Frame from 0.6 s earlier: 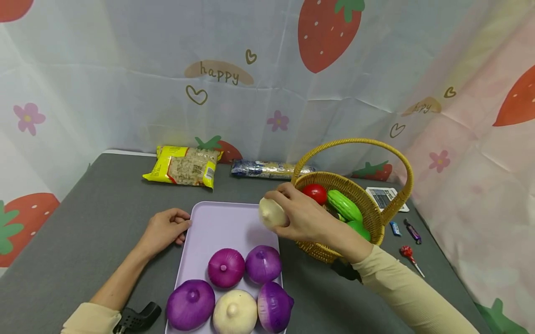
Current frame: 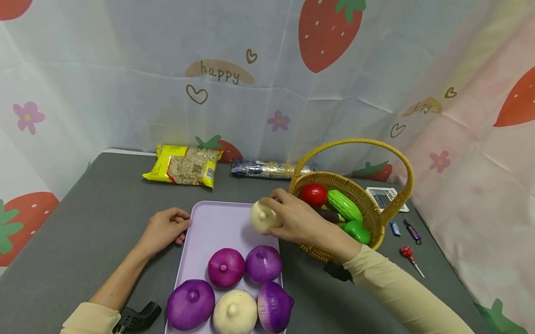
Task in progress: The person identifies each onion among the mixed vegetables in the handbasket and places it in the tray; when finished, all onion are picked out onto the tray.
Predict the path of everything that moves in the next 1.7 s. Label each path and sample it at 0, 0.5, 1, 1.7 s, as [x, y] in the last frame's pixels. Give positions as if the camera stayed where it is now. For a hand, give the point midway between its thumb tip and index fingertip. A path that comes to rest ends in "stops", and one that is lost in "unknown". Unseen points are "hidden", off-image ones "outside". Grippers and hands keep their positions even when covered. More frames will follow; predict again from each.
white and purple onion: [265, 216] [259, 224] [260, 228] [262, 229]

